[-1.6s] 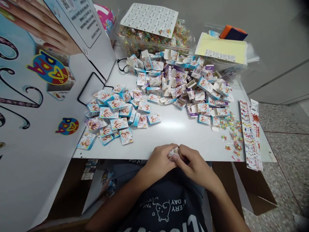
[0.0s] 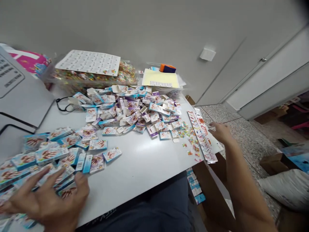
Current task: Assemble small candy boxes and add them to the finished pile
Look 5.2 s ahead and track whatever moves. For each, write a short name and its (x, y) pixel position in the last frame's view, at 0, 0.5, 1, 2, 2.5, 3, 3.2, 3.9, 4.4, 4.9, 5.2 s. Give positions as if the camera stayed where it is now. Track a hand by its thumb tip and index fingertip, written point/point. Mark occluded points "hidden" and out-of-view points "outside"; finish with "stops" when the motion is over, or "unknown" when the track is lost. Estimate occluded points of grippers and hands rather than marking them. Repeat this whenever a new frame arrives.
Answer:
colorful nail sticker sheet: hidden (199, 125) (183, 176) (150, 180) (155, 171) (155, 170) (155, 171) (158, 163) (192, 145) (181, 143) (162, 161)
small purple candy box: hidden hidden hidden hidden hidden hidden hidden (89, 116) (145, 171) (153, 167) (149, 169)
small clear candy packet: hidden hidden hidden hidden hidden hidden hidden hidden hidden (185, 150) (168, 163)
right hand: (210, 129)/(209, 126) (199, 130)/(195, 127) (197, 173)/(190, 168) (151, 180)/(148, 182) (158, 170)/(154, 171) (158, 168)/(156, 175) (158, 167)/(156, 173) (160, 165)/(155, 170) (188, 150)/(185, 146) (182, 145)/(179, 150) (167, 158)/(165, 149)

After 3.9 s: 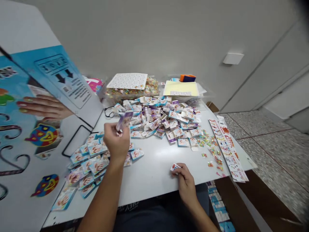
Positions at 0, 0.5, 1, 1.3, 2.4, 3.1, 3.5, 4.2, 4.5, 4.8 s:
colorful nail sticker sheet: (175, 168) (212, 155) (199, 151) (179, 166) hidden hidden hidden hidden hidden hidden
small purple candy box: (124, 121) (163, 173) (171, 170) (166, 171) (171, 181) (165, 184) (162, 193) (161, 188) (157, 192) (115, 151)
small clear candy packet: hidden hidden (204, 159) (184, 168) (175, 175) hidden hidden hidden hidden hidden
left hand: (126, 127)/(122, 125) (165, 178)/(157, 184) (174, 175)/(171, 164) (173, 175)/(169, 164) (181, 188)/(181, 184) (166, 180)/(171, 183) (160, 174)/(167, 181) (164, 176)/(166, 181) (160, 178)/(161, 182) (119, 156)/(117, 144)
right hand: (177, 170)/(172, 174) (208, 160)/(205, 156) (200, 153)/(197, 158) (184, 164)/(182, 155) (179, 178)/(174, 179) (171, 188)/(164, 177) (168, 186)/(166, 182) (165, 185)/(164, 187) (161, 192)/(158, 187) (196, 170)/(195, 165)

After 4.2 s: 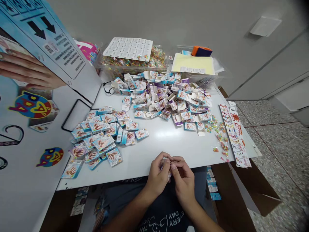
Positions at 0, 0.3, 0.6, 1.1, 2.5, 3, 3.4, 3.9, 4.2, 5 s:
small purple candy box: (167, 168) (164, 171) (119, 129) hidden hidden hidden hidden hidden hidden hidden
colorful nail sticker sheet: hidden hidden hidden (243, 136) (181, 146) (181, 149) (189, 151) (205, 150) (227, 144) (219, 143)
small blue candy box: (190, 126) (190, 126) (190, 126) (190, 126) (190, 126) (190, 126) (190, 126) (190, 126) (188, 131) (180, 145)
left hand: (172, 157)/(172, 162) (168, 159)/(167, 162) (123, 135)/(121, 121) (120, 125)/(110, 116) (178, 134)/(181, 145) (183, 140)/(181, 147) (186, 148)/(184, 155) (192, 143)/(190, 142) (195, 136)/(196, 128) (183, 147)/(181, 140)
right hand: (172, 166)/(171, 167) (168, 172)/(165, 167) (204, 155)/(202, 149) (236, 133)/(236, 129) (175, 170)/(174, 159) (183, 153)/(182, 143) (188, 152)/(186, 147) (207, 153)/(202, 152) (222, 152)/(219, 142) (214, 145)/(211, 145)

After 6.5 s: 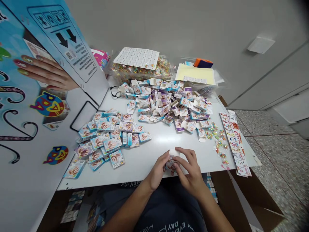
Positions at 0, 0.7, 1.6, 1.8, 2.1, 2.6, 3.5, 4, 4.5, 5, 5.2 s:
small blue candy box: (169, 165) (171, 162) (168, 161) (166, 162) (167, 162) (167, 161) (167, 163) (167, 167) (149, 150) (108, 126) hidden
left hand: (170, 154)/(177, 157) (174, 159)/(174, 158) (168, 152)/(168, 155) (166, 152)/(167, 156) (166, 154)/(170, 156) (165, 153)/(168, 154) (165, 152)/(166, 159) (167, 154)/(168, 160) (151, 146)/(149, 140) (112, 132)/(110, 122) (118, 132)/(117, 129)
right hand: (177, 164)/(171, 160) (176, 167)/(174, 158) (171, 155)/(168, 155) (172, 159)/(170, 155) (173, 157)/(172, 155) (172, 158)/(171, 157) (170, 161)/(169, 158) (171, 168)/(167, 163) (183, 159)/(181, 156) (210, 157)/(207, 153) (231, 144)/(229, 139)

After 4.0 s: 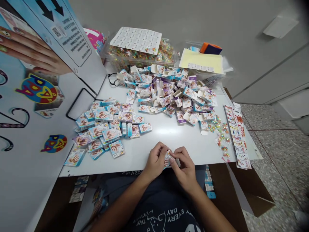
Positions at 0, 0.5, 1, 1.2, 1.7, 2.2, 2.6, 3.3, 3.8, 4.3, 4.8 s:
small blue candy box: (168, 159) (150, 141) (106, 115) hidden hidden hidden hidden hidden hidden hidden hidden
colorful nail sticker sheet: hidden hidden hidden hidden (236, 129) (207, 148) (180, 157) (188, 160) (241, 169) (231, 153) (212, 157)
small blue candy box: hidden hidden hidden hidden hidden hidden hidden hidden (197, 119) (191, 126) (184, 143)
small clear candy packet: hidden hidden hidden hidden hidden hidden hidden hidden (228, 158) (223, 160) (216, 162)
left hand: (168, 146)/(168, 152) (152, 138)/(149, 132) (111, 122)/(109, 111) (118, 122)/(116, 119) (118, 124)/(116, 122) (185, 154)/(181, 139) (180, 146)/(181, 149) (188, 153)/(184, 148) (190, 133)/(199, 122) (196, 134)/(193, 125) (180, 149)/(185, 135)
right hand: (171, 160)/(168, 155) (185, 151)/(182, 149) (213, 150)/(210, 146) (234, 137)/(233, 133) (230, 130)/(230, 126) (218, 144)/(208, 146) (181, 171)/(174, 164) (190, 161)/(186, 153) (232, 170)/(232, 161) (223, 151)/(224, 150) (210, 155)/(209, 150)

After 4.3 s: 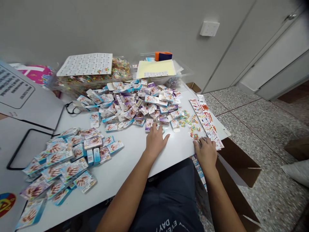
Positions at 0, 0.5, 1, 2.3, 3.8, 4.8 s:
colorful nail sticker sheet: (203, 140) (184, 151) (165, 161) hidden hidden hidden
small blue candy box: (160, 130) (154, 149) (155, 166) (148, 164) (138, 164) (138, 168)
small clear candy packet: (194, 150) (187, 155) (168, 159) hidden hidden hidden
left hand: (168, 135)/(163, 127) (154, 155)/(154, 141) (160, 171)/(160, 168) (155, 165)/(158, 162) (139, 155)/(143, 156) (141, 160)/(144, 162)
right hand: (196, 141)/(198, 140) (181, 151)/(181, 146) (163, 158)/(162, 158) (155, 164)/(148, 162) (141, 157)/(142, 156) (143, 163)/(143, 165)

